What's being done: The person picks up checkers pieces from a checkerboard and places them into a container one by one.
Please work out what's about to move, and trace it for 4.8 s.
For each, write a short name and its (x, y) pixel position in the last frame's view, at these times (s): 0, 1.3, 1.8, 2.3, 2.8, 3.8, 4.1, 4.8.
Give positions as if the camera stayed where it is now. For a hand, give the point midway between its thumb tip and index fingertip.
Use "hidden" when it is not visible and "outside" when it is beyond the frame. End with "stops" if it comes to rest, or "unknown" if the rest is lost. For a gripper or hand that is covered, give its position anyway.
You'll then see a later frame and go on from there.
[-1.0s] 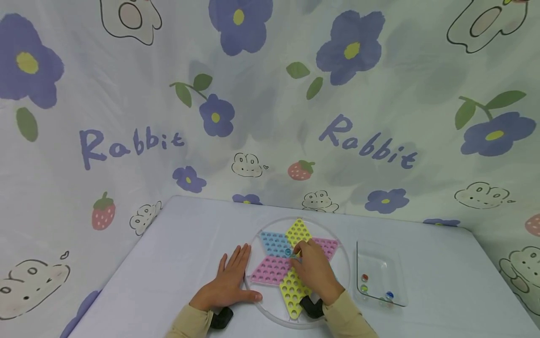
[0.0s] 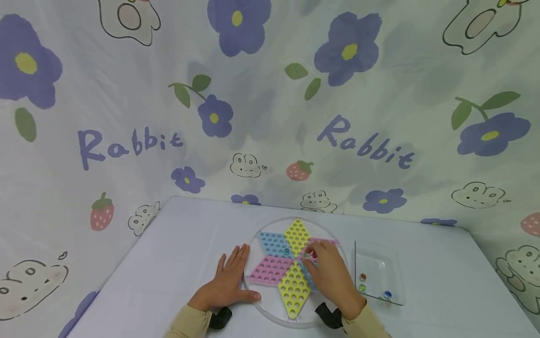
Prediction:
yellow-green glass marble: (303, 255) (333, 263) (344, 267) (358, 271) (364, 273) hidden hidden (383, 262)
right hand: (296, 260) (324, 268) (334, 272) (347, 275) (354, 279) (353, 281) (347, 275) (325, 263)

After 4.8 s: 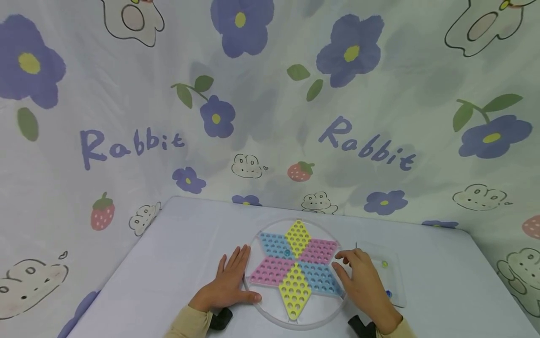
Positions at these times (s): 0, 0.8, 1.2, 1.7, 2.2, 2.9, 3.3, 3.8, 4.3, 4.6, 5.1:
right hand: (326, 264) (306, 256) (296, 254) (286, 253) (279, 254) (276, 256) (277, 256) (277, 256) (279, 255) (281, 255) (286, 256)

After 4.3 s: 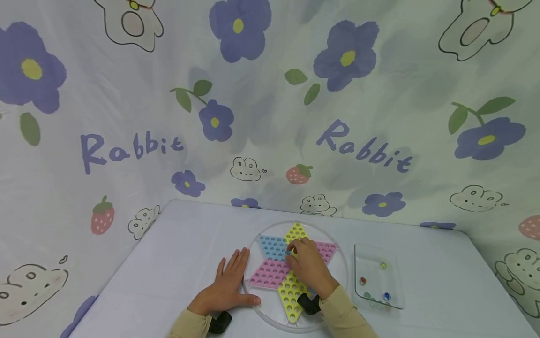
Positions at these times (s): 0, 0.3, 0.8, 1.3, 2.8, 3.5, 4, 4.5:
light blue glass marble: (289, 253) (291, 252) (294, 254) (298, 256) (330, 269) (347, 276) (358, 280) (363, 282)
right hand: (278, 257) (280, 257) (285, 258) (288, 261) (320, 274) (339, 281) (350, 285) (354, 287)

